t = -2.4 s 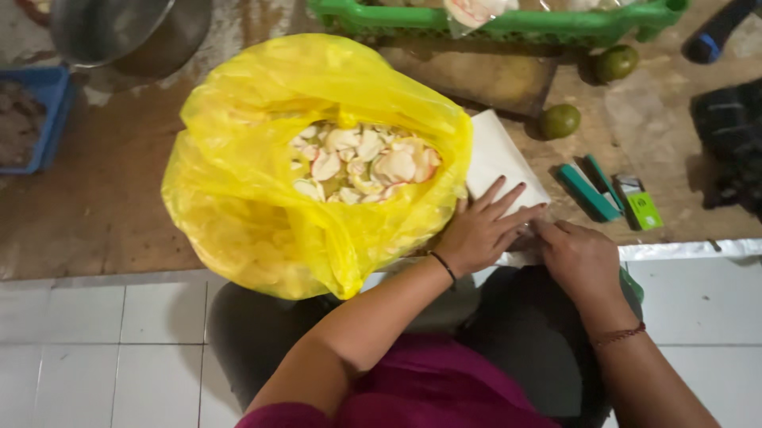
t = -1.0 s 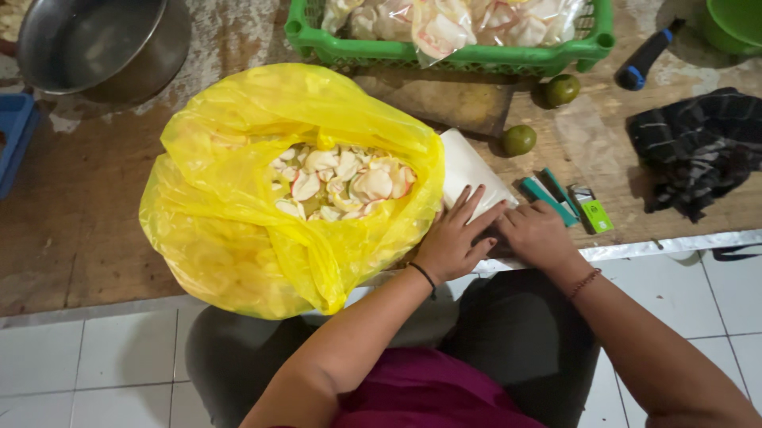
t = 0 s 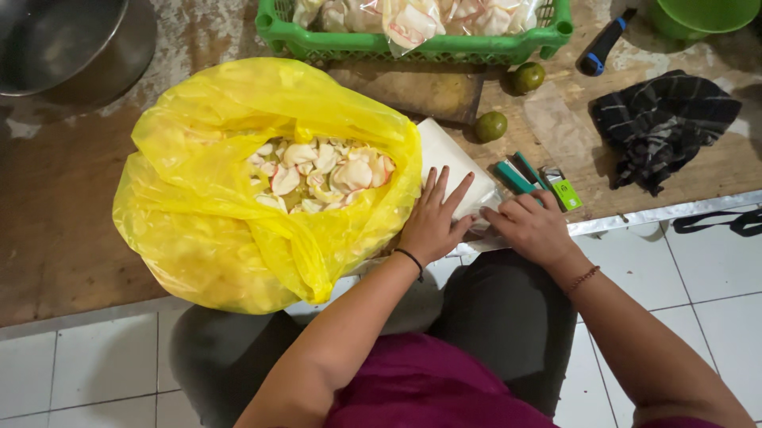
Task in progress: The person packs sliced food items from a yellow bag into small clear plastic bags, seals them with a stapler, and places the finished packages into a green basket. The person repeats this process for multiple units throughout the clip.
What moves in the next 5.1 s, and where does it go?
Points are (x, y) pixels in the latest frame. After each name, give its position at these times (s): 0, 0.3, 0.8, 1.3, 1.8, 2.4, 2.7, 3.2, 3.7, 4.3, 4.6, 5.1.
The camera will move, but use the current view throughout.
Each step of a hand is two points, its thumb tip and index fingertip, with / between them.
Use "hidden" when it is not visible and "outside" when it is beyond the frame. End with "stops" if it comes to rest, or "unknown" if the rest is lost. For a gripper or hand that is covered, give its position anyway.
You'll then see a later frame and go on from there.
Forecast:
small clear plastic bag: (476, 204) (502, 211) (477, 134) (457, 155) (445, 153) (444, 150) (442, 146) (453, 117) (494, 92) (380, 124) (343, 96) (330, 113)
left hand: (471, 218)/(470, 176) (468, 210)/(466, 173) (446, 198)/(425, 159) (453, 204)/(446, 174) (460, 211)/(451, 177) (463, 214)/(453, 177) (464, 214)/(454, 177) (463, 213)/(452, 181) (463, 210)/(450, 172) (336, 156)/(344, 161) (297, 149)/(305, 144) (297, 171)/(303, 169)
right hand: (498, 222)/(484, 213) (552, 221)/(538, 220) (522, 164)/(512, 163) (458, 171)/(483, 153) (464, 161)/(471, 159) (463, 158)/(470, 156) (457, 165)/(469, 157) (477, 148)/(475, 144) (515, 125)/(501, 127) (399, 141)/(385, 143) (362, 119)/(355, 130) (372, 133)/(388, 130)

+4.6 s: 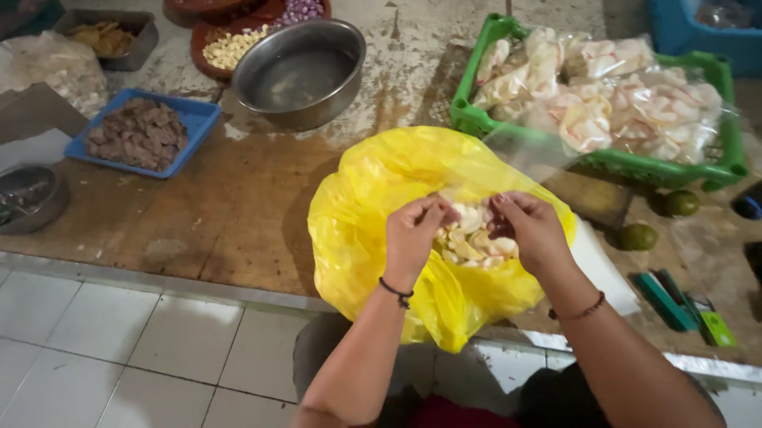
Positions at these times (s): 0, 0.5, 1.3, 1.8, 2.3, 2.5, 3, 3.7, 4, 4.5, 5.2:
small clear plastic bag: (494, 176) (477, 186) (470, 231) (473, 233) (468, 231) (470, 226) (466, 235) (469, 241) (470, 239) (479, 246) (479, 248)
left hand: (441, 207)/(449, 205) (432, 226)/(436, 226) (469, 255)/(467, 249) (470, 254)/(469, 253) (461, 250)/(460, 247) (433, 227)/(440, 228) (406, 217)/(412, 216) (456, 246)/(449, 240) (470, 255)/(468, 245) (473, 263)/(475, 258) (472, 263)/(474, 259)
right hand: (502, 198)/(490, 206) (511, 213)/(527, 215) (474, 272)/(476, 257) (476, 270)/(478, 259) (466, 275)/(460, 258) (490, 250)/(484, 237) (511, 229)/(502, 215) (483, 256)/(489, 255) (482, 262)/(484, 254) (473, 278)/(487, 269) (481, 277)/(484, 267)

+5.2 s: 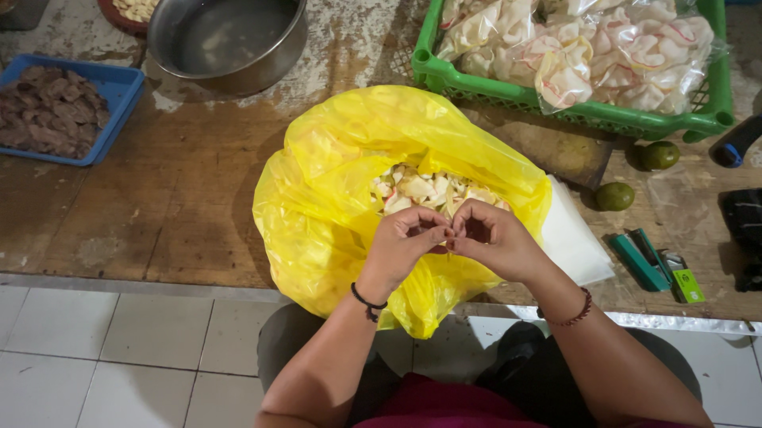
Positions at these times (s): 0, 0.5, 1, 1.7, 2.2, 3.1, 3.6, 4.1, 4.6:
small clear plastic bag: (450, 214) (452, 215) (451, 214) (443, 209) (429, 198) (392, 213) (395, 213) (387, 212) (388, 210)
left hand: (443, 231)/(445, 226) (445, 230)/(447, 227) (445, 231)/(447, 229) (436, 228)/(427, 226) (461, 245)/(452, 235) (373, 214)/(357, 186) (404, 205)/(375, 182) (398, 210)/(374, 182) (400, 202)/(382, 175)
right hand: (452, 245)/(456, 235) (457, 243)/(457, 233) (459, 243)/(459, 235) (463, 230)/(461, 220) (451, 227)/(443, 191) (459, 247)/(422, 230) (458, 245)/(421, 229) (436, 262)/(420, 238) (437, 256)/(424, 233)

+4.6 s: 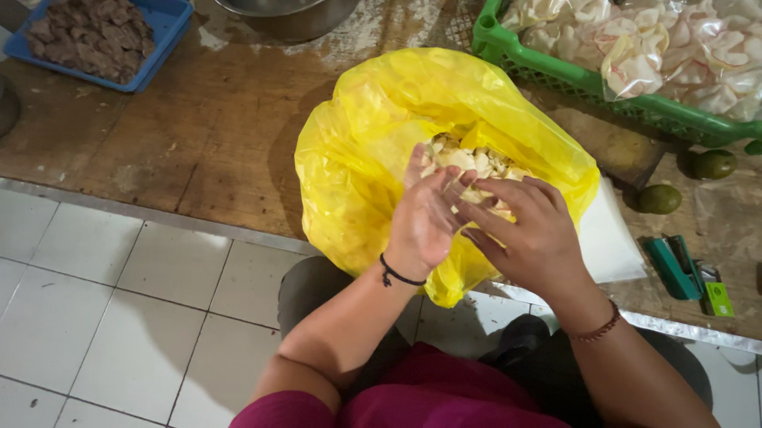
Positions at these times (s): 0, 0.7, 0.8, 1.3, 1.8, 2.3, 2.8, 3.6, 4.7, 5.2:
small clear plastic bag: (426, 181) (408, 172) (401, 169) (392, 162) (374, 143) (395, 152) (413, 164) (436, 176) (495, 193) (496, 200)
white cracker with yellow edge: hidden hidden hidden hidden (493, 198) (482, 184) (458, 196) (438, 170) (478, 196) (476, 207)
left hand: (440, 174)/(421, 146) (401, 156)/(392, 131) (390, 155)/(383, 128) (384, 150)/(374, 122) (365, 135)/(352, 102) (390, 145)/(376, 110) (422, 163)/(403, 123) (457, 191)/(430, 131) (462, 183)/(468, 172) (457, 187)/(462, 178)
right hand: (471, 232)/(463, 207) (497, 216)/(493, 192) (501, 205)/(499, 185) (479, 203)/(480, 193) (517, 186)/(518, 175) (492, 203)/(504, 191) (476, 219)/(468, 212) (484, 234)/(461, 201) (530, 225)/(502, 197) (523, 233)/(499, 207)

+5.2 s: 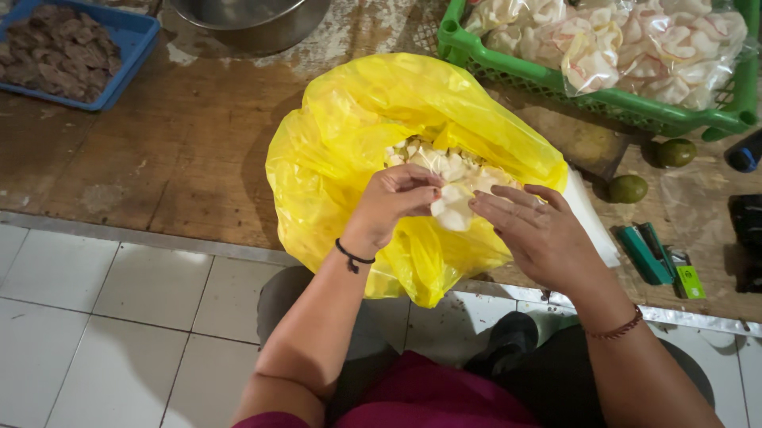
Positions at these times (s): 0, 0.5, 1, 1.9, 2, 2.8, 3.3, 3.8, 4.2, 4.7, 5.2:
small clear plastic bag: (470, 200) (467, 209) (464, 201) (462, 202) (464, 201) (455, 218) (458, 227) (413, 175) (411, 173) (405, 173) (409, 162)
white cracker with yellow edge: (452, 208) (445, 219) (441, 208) (438, 209) (440, 208) (424, 217) (424, 224) (373, 182) (364, 180) (357, 183) (363, 175)
left hand: (432, 189)/(437, 180) (445, 202)/(448, 191) (447, 206)/(453, 185) (430, 197)/(438, 186) (433, 201)/(441, 186) (434, 204)/(440, 200) (438, 212)/(447, 206) (375, 157)/(379, 154) (361, 152)/(366, 151) (354, 156)/(358, 154) (358, 150)/(363, 149)
right hand: (499, 231)/(473, 206) (512, 235)/(474, 214) (505, 240)/(471, 216) (489, 264)/(467, 219) (487, 271)/(468, 218) (463, 274)/(447, 230) (472, 255)/(485, 251) (527, 190)/(527, 155) (460, 193)/(457, 179) (432, 200)/(429, 191) (451, 176)/(449, 167)

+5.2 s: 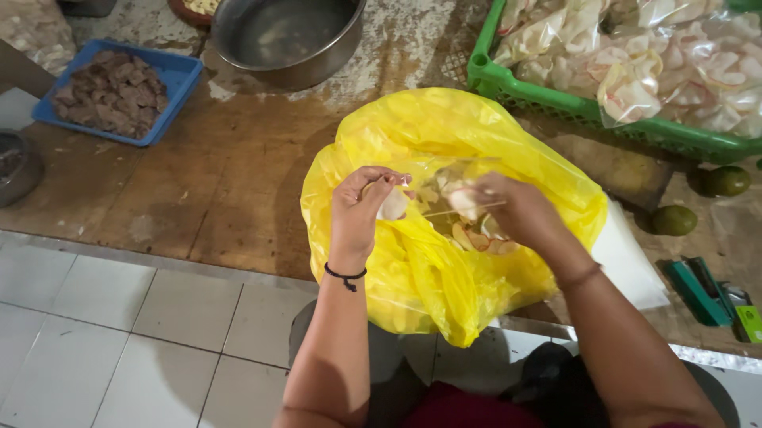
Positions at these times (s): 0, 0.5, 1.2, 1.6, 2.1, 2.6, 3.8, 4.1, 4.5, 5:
small clear plastic bag: (438, 190) (495, 207) (531, 241) (546, 293) (561, 334) (554, 340) (554, 349) (560, 355) (554, 359) (539, 357)
white cracker with yellow edge: (393, 203) (427, 209) (480, 234) (503, 282) (516, 313) (513, 323) (504, 331) (509, 341) (515, 343) (505, 345)
white cracker with pink edge: (467, 201) (553, 223) (553, 253) (548, 298) (549, 319) (548, 327) (536, 329) (539, 334) (535, 339) (528, 345)
left hand: (388, 179)/(393, 178) (429, 196)/(435, 180) (486, 224)/(495, 213) (512, 273)/(521, 266) (534, 326)/(543, 304) (535, 338)/(539, 322) (509, 315)/(516, 304) (513, 312)/(516, 312) (527, 334)/(536, 310) (522, 336)/(519, 317)
right hand: (480, 201)/(478, 192) (575, 226)/(578, 210) (576, 261)/(586, 263) (588, 343)/(563, 322) (577, 376)/(566, 329) (568, 381)/(559, 333) (566, 395)/(560, 341) (574, 398)/(569, 343) (565, 407)/(557, 352) (553, 397)/(548, 342)

